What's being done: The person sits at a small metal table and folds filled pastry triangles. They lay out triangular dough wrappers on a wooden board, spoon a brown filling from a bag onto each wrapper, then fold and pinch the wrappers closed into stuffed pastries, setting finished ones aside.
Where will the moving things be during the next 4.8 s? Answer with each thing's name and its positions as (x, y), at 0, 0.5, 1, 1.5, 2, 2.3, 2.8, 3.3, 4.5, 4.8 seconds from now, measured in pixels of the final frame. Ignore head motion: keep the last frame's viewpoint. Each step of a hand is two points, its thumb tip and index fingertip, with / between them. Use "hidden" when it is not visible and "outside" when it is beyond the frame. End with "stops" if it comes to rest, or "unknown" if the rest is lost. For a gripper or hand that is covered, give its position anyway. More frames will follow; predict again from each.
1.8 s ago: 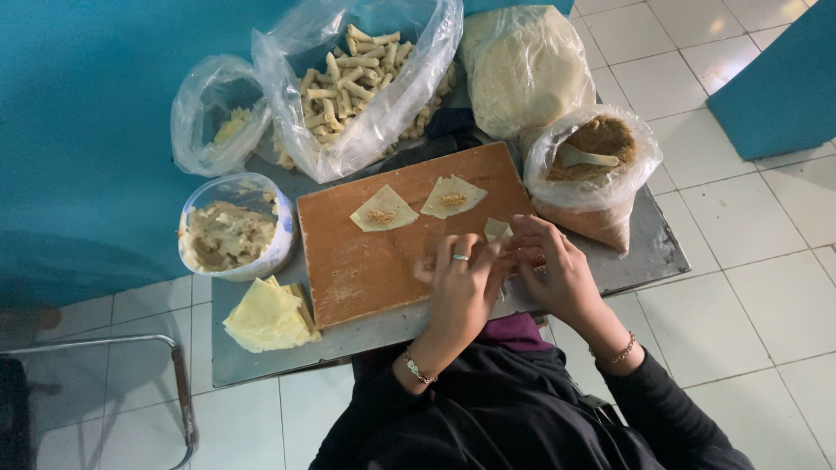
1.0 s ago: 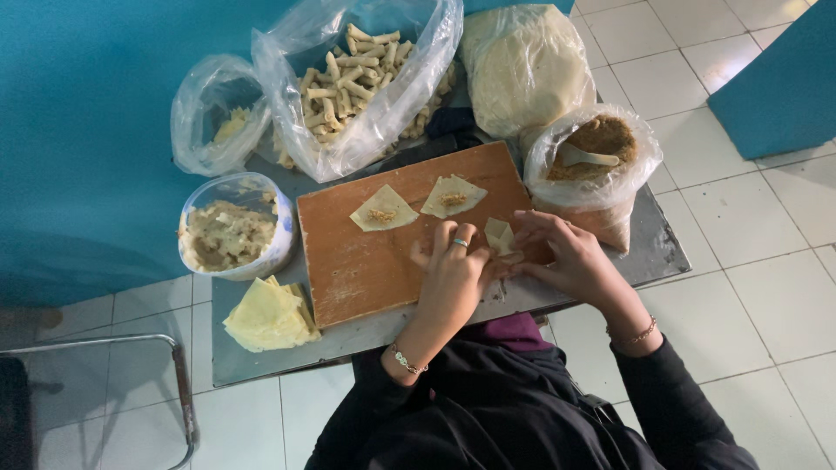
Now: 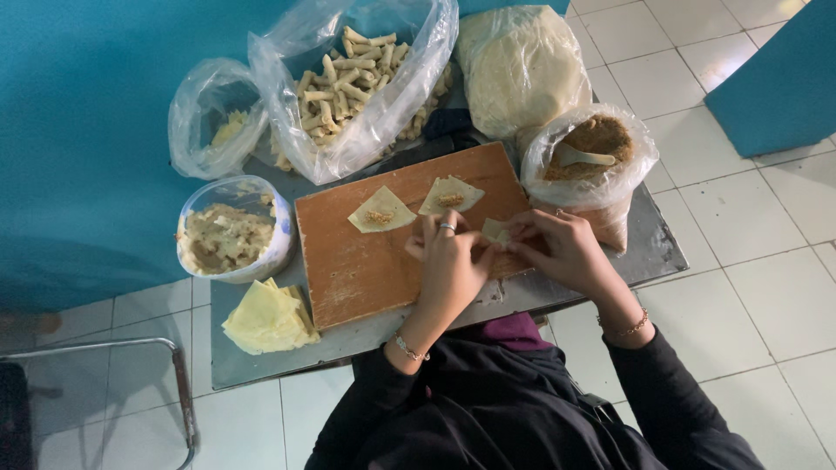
filled pastry wrapper: (495, 235) (496, 233) (498, 232) (498, 232) (496, 232) (499, 232) (496, 231) (496, 232) (483, 214) (460, 225)
left hand: (497, 251)/(488, 249) (500, 250)/(497, 235) (505, 255)/(499, 247) (502, 252)/(493, 244) (497, 249)/(485, 241) (487, 259)/(488, 257) (484, 250)/(489, 239) (481, 250)/(483, 244) (467, 249)/(475, 211) (427, 261)/(431, 234)
right hand: (512, 248)/(512, 224) (508, 245)/(508, 233) (512, 243)/(516, 225) (515, 255)/(507, 230) (511, 244)/(505, 234) (515, 247)/(508, 236) (516, 251)/(508, 238) (511, 249)/(503, 227) (495, 221)/(484, 205) (467, 234)/(458, 221)

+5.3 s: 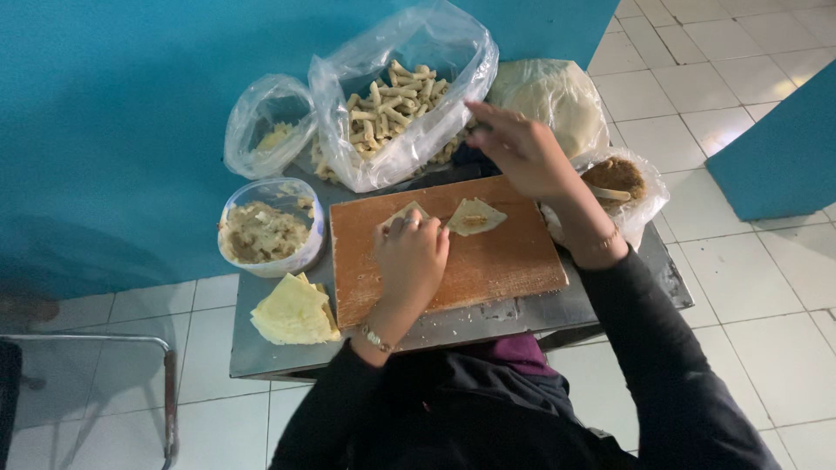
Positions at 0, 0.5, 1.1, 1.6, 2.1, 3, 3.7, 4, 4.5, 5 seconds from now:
left hand: (446, 232)/(434, 232) (436, 231)/(440, 231) (455, 221)/(450, 206) (439, 228)/(447, 203) (445, 217)/(456, 207) (457, 227)/(462, 218) (461, 226)/(463, 221) (464, 241)/(472, 225) (466, 231)/(466, 228) (470, 225)/(464, 224)
right hand: (478, 139)/(470, 104) (497, 218)/(499, 209) (494, 216)/(500, 211) (488, 214)/(489, 202) (483, 216)/(489, 197) (478, 218)/(480, 193) (487, 221)/(480, 189) (485, 235)/(482, 186) (490, 238)/(486, 185) (485, 228)/(477, 186)

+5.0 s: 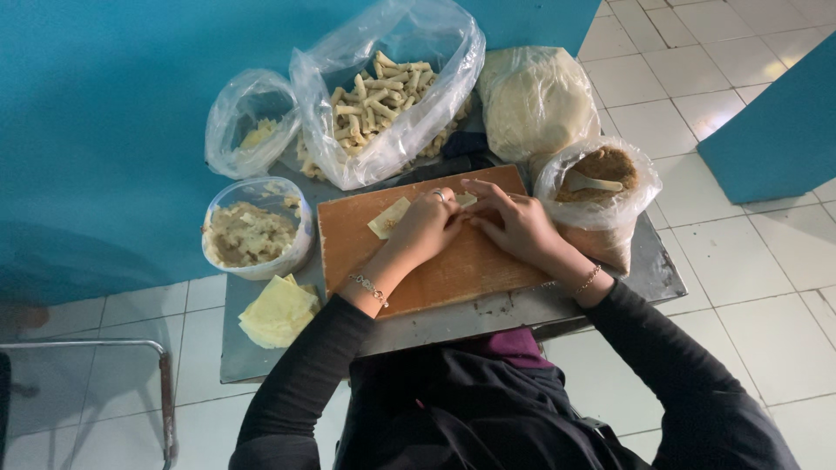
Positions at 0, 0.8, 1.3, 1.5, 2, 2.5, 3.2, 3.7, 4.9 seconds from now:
filled pastry wrapper: (466, 206) (463, 207) (458, 204) (458, 203) (463, 205) (459, 200) (462, 196) (459, 194) (430, 189)
left hand: (463, 218)/(457, 217) (456, 213)/(453, 211) (457, 217)/(454, 213) (454, 215)/(453, 211) (447, 206)/(455, 209) (446, 210)/(444, 216) (445, 209)/(444, 215) (441, 207)/(443, 206) (381, 232)/(376, 224)
right hand: (478, 221)/(469, 178) (477, 205)/(474, 200) (474, 216)/(469, 208) (471, 214)/(467, 207) (478, 210)/(471, 202) (473, 208)/(467, 204) (475, 205)/(466, 197) (475, 207)/(459, 190) (441, 190)/(427, 172)

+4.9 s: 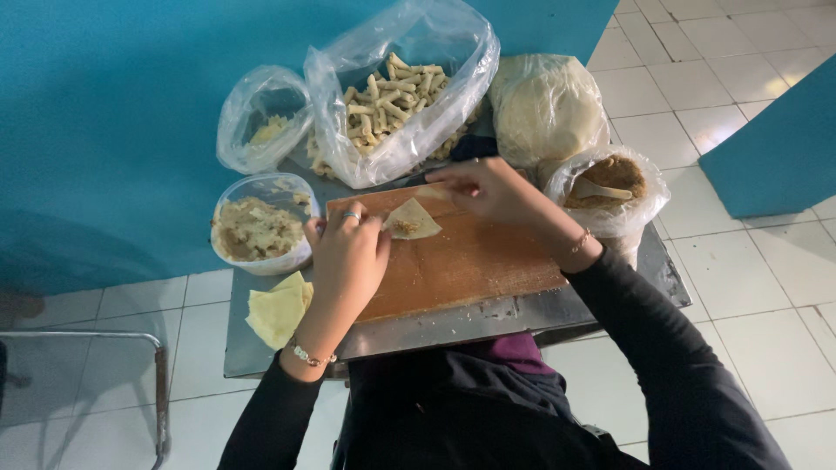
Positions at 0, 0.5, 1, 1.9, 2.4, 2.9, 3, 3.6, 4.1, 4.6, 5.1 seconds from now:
left hand: (385, 232)/(381, 225) (378, 227)/(369, 222) (382, 222)/(376, 220) (395, 215)/(391, 201) (389, 212)/(392, 196) (404, 211)/(406, 195) (407, 213)/(410, 200) (405, 222)/(420, 201) (402, 237)/(409, 219) (402, 227)/(404, 220) (408, 218)/(407, 214)
right hand: (447, 193)/(433, 175) (446, 97)/(441, 84) (431, 233)/(444, 224) (427, 229)/(430, 207) (424, 232)/(424, 205) (424, 232)/(424, 201) (424, 233)/(425, 203) (421, 220)/(420, 184) (422, 237)/(410, 195) (419, 237)/(406, 204) (421, 222)/(419, 213)

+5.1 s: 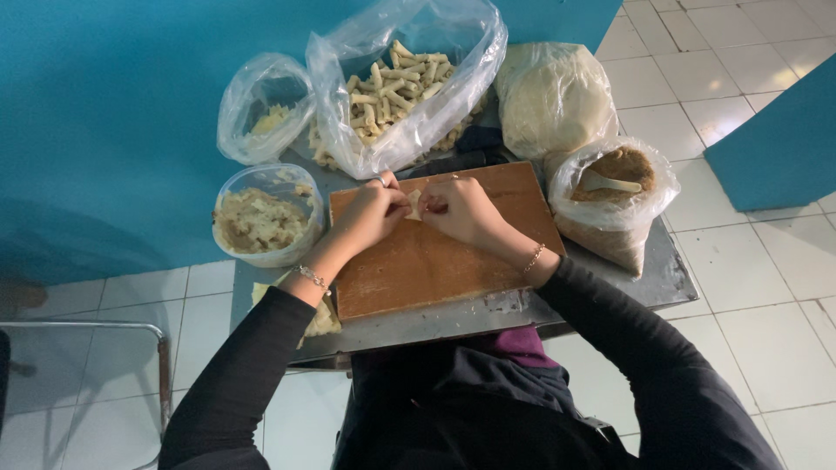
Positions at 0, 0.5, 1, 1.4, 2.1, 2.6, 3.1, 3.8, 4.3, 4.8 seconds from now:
filled pastry wrapper: (414, 205) (413, 205) (412, 203) (409, 199) (412, 193) (413, 186) (408, 187) (402, 54) hidden hidden
left hand: (411, 209)/(410, 205) (399, 215)/(401, 213) (406, 203)/(403, 198) (399, 202)/(396, 204) (395, 200)/(397, 197) (391, 207)/(391, 206) (386, 173)/(389, 141) (402, 158)/(408, 162) (391, 151)/(396, 147) (303, 302)/(285, 269)
right hand: (424, 213)/(422, 204) (428, 214)/(423, 212) (416, 221)/(415, 206) (420, 210)/(411, 209) (417, 207)/(411, 200) (424, 197)/(417, 189) (427, 194)/(413, 180) (396, 60)/(393, 46) (467, 60)/(470, 55) (444, 119)/(451, 122)

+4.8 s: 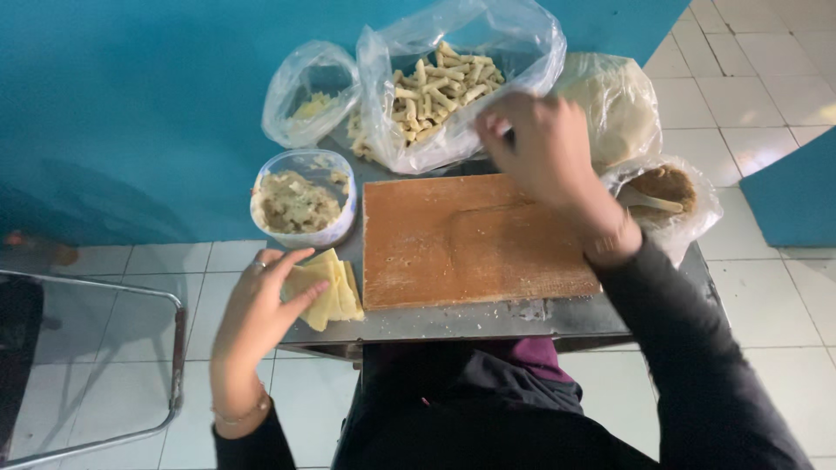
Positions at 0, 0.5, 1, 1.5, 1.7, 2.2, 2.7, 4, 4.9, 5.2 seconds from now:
small bunch of triangular dough wrappers: (321, 287) (321, 287) (315, 289) (314, 302) (353, 304) (424, 260) (439, 264) (478, 300) (479, 298) (477, 289)
single triangular dough wrapper: hidden hidden hidden hidden hidden (513, 266) (536, 259) (543, 264) stops
left hand: (322, 286)/(307, 252) (302, 285)/(291, 254) (302, 274)/(296, 247) (281, 271)/(269, 234) (293, 294)/(335, 253) (423, 271)/(405, 232) (425, 278)/(413, 229) (461, 304)/(440, 240) (456, 307)/(455, 253) (458, 302)/(448, 256)
right hand: (481, 121)/(488, 124) (492, 260)/(485, 246) (322, 292)/(324, 255) (317, 302)/(323, 281) (360, 275)/(360, 259) (518, 251)/(520, 245) (542, 250)/(551, 231) (480, 295)/(478, 284) (473, 291)/(474, 280) (472, 291)/(474, 283)

